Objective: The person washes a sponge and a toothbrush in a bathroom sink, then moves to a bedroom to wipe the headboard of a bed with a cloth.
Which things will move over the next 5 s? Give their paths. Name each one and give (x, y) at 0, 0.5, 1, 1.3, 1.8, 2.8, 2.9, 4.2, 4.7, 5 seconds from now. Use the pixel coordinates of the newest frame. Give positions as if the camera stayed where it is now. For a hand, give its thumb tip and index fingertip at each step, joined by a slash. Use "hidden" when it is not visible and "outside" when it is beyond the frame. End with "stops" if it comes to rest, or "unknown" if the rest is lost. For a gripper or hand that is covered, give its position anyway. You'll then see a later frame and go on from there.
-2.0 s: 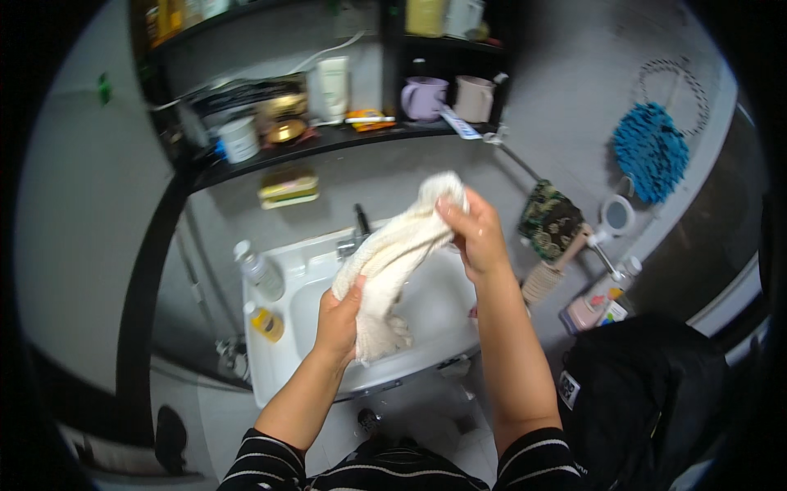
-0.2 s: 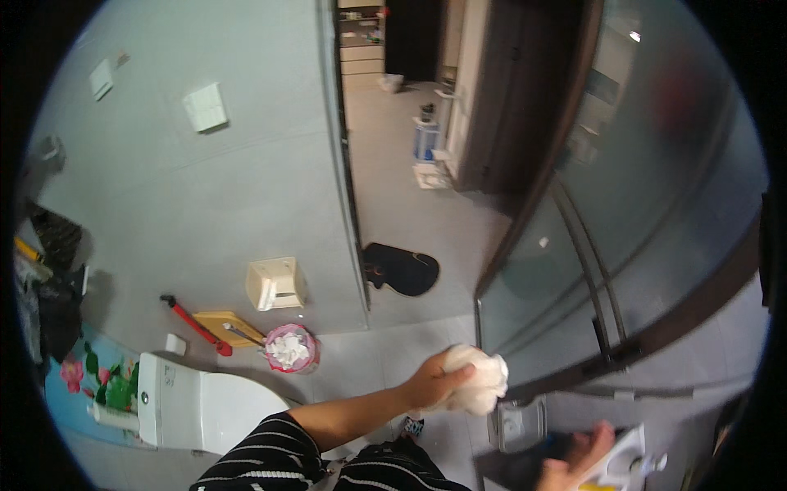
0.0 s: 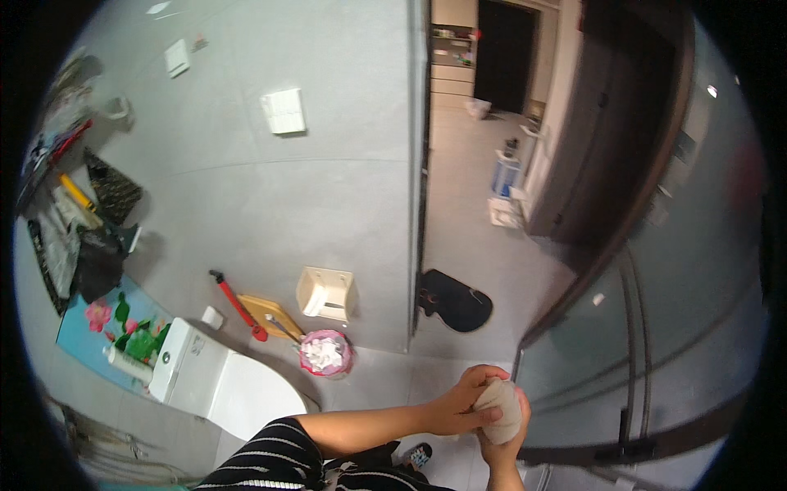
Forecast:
cream cleaning cloth: (499, 411) (504, 281) (534, 235) (549, 202) (547, 151) (618, 170) (624, 173) (700, 230) (708, 237) (706, 246)
left hand: (493, 412)/(503, 382) (279, 117)/(272, 121) (251, 122)/(230, 116) (358, 124)/(324, 117) (544, 147)/(538, 141) (617, 167)/(618, 167) (623, 173)/(625, 174) (699, 228)/(702, 233) (708, 235)/(711, 240) (706, 243)/(708, 249)
right hand: (468, 426)/(515, 392) (500, 291)/(520, 272) (532, 241)/(546, 225) (550, 205)/(558, 198) (548, 151)/(549, 153) (717, 204)/(724, 198) (721, 209)/(726, 198) unknown

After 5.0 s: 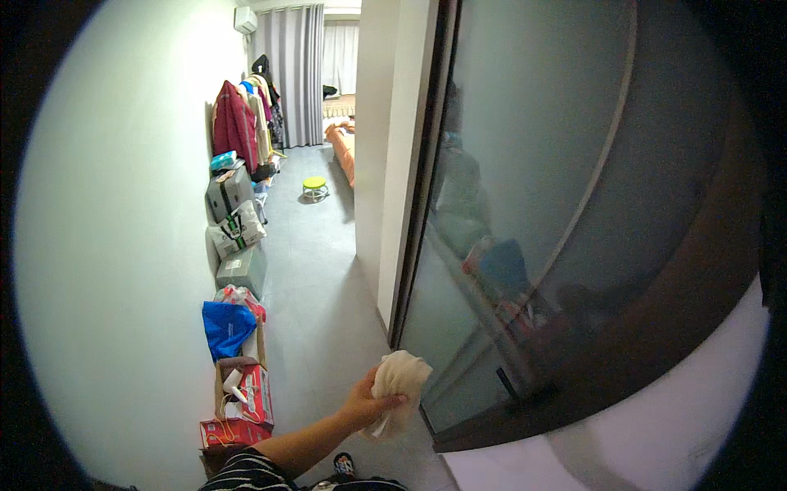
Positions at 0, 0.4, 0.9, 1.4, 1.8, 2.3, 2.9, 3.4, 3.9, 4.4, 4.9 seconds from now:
cream cleaning cloth: (398, 387) (358, 329) (304, 252) (276, 171) (286, 149) (318, 130) (363, 126) (419, 111) (447, 123) (482, 126) (505, 136)
left hand: (402, 398)/(391, 366) (353, 339)/(350, 311) (289, 248)/(293, 232) (255, 178)/(259, 174) (270, 143)/(280, 140) (313, 125)/(319, 128) (376, 112)/(379, 107) (418, 107)/(425, 109) (450, 121)/(454, 122) (483, 124)/(486, 126) (505, 130)/(509, 133)

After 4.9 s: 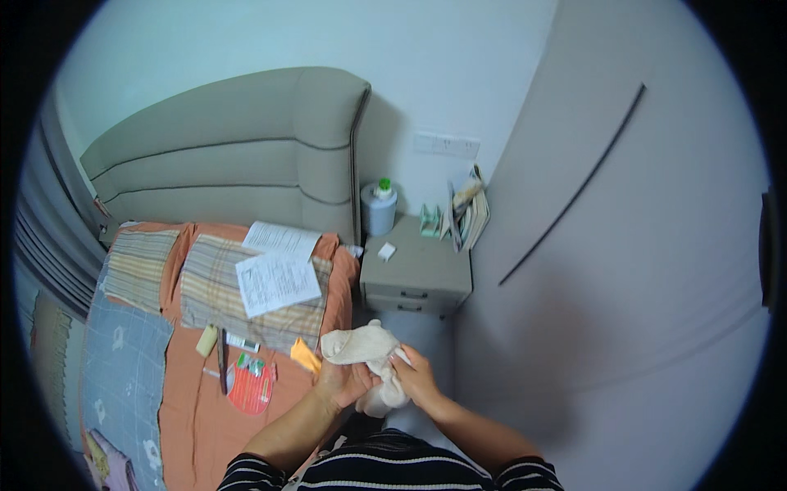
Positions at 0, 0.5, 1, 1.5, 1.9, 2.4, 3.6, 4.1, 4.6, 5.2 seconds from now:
cream cleaning cloth: (369, 356) (377, 193) (264, 84) (285, 72) (211, 82) (317, 81) (221, 91) (266, 71) (292, 63) (348, 82)
left hand: (344, 332)/(377, 330) (367, 192)/(386, 192) (290, 100)/(290, 91) (281, 81)/(277, 70) (219, 79)/(215, 75) (309, 96)/(310, 73) (213, 89)/(207, 88) (277, 72)/(276, 72) (297, 63)/(298, 58) (352, 82)/(350, 69)
right hand: (390, 358)/(391, 347) (393, 214)/(395, 186) (349, 94)/(354, 77) (355, 85)/(361, 78) (352, 87)/(358, 82) (351, 86)/(357, 83) (354, 88)/(362, 86) (357, 90)/(362, 87) (371, 86)/(378, 78) (377, 85)/(382, 76)

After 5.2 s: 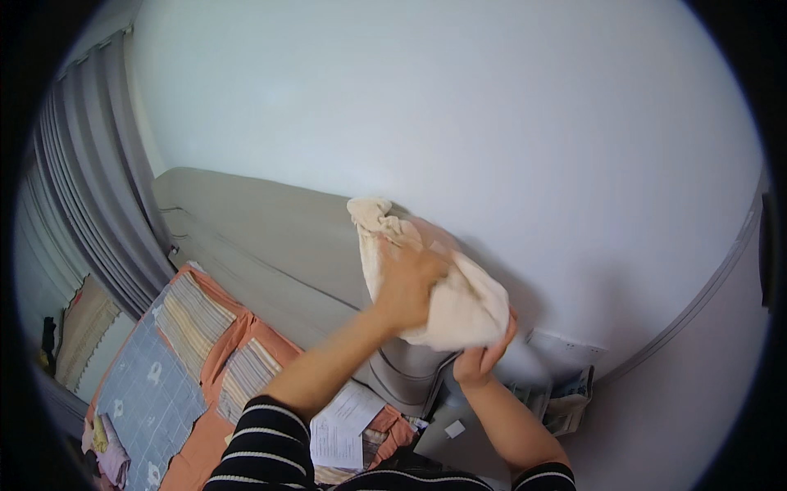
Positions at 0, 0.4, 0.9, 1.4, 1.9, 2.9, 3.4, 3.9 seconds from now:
cream cleaning cloth: (437, 282) (430, 289) (430, 255) (491, 342) (453, 328) (437, 308) (441, 334) (434, 377)
left hand: (444, 286)/(446, 251) (427, 321)/(429, 284) (449, 258)/(445, 248) (436, 327)/(449, 278) (449, 309)/(425, 262) (467, 320)/(470, 310) (466, 320)/(475, 310) (477, 318)/(476, 306)
right hand: (483, 338)/(498, 305) (488, 334)/(502, 301) (504, 313)/(510, 288) (487, 329)/(528, 286) (451, 324)/(456, 311) (438, 322)/(441, 307) (439, 337)/(438, 329) (410, 388)/(441, 367)

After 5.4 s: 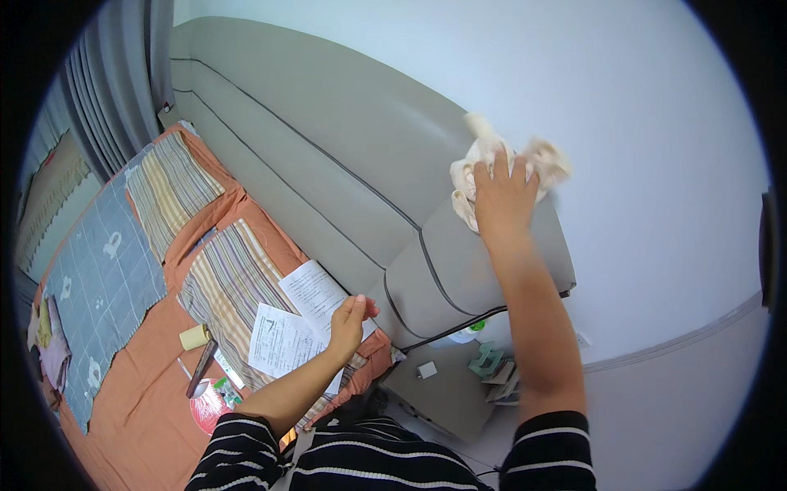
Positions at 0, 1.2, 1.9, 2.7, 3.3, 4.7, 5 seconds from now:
cream cleaning cloth: (502, 172) (549, 297) (479, 310) (515, 246) (456, 322) (413, 356) (401, 352)
left hand: (360, 297)/(374, 306) (508, 287)/(516, 269) (528, 287)/(529, 252) (542, 288)/(564, 252) (546, 290)/(566, 252) (515, 303)/(521, 262) (373, 304)/(394, 303)
right hand: (475, 197)/(479, 176) (533, 308)/(556, 293) (473, 313)/(491, 302) (513, 263)/(507, 246) (449, 322)/(454, 314) (404, 365)/(399, 356) (433, 344)/(434, 318)

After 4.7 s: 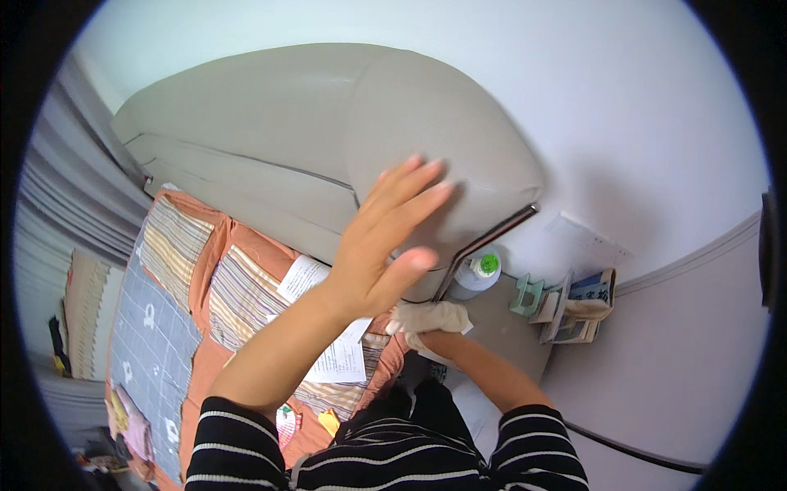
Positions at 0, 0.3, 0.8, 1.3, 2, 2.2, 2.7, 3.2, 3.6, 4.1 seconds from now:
cream cleaning cloth: (428, 322) (356, 340) (334, 156) (333, 164) (343, 153) (261, 82) (258, 98) (214, 101) (297, 132) (335, 83)
left hand: (423, 258)/(436, 188) (319, 293)/(352, 282) (352, 172)/(332, 160) (337, 160)/(330, 150) (362, 144)/(360, 125) (257, 68)/(251, 58) (278, 89)/(271, 74) (212, 94)/(206, 100) (306, 137)/(290, 114) (354, 77)/(347, 70)
right hand: (419, 334)/(413, 326) (381, 325)/(359, 297) (404, 190)/(431, 130) (423, 188)/(456, 143) (417, 187)/(442, 136) (430, 189)/(452, 139) (437, 194)/(454, 145) (431, 189)/(447, 141) (430, 186)/(444, 143) (429, 200)/(447, 167)

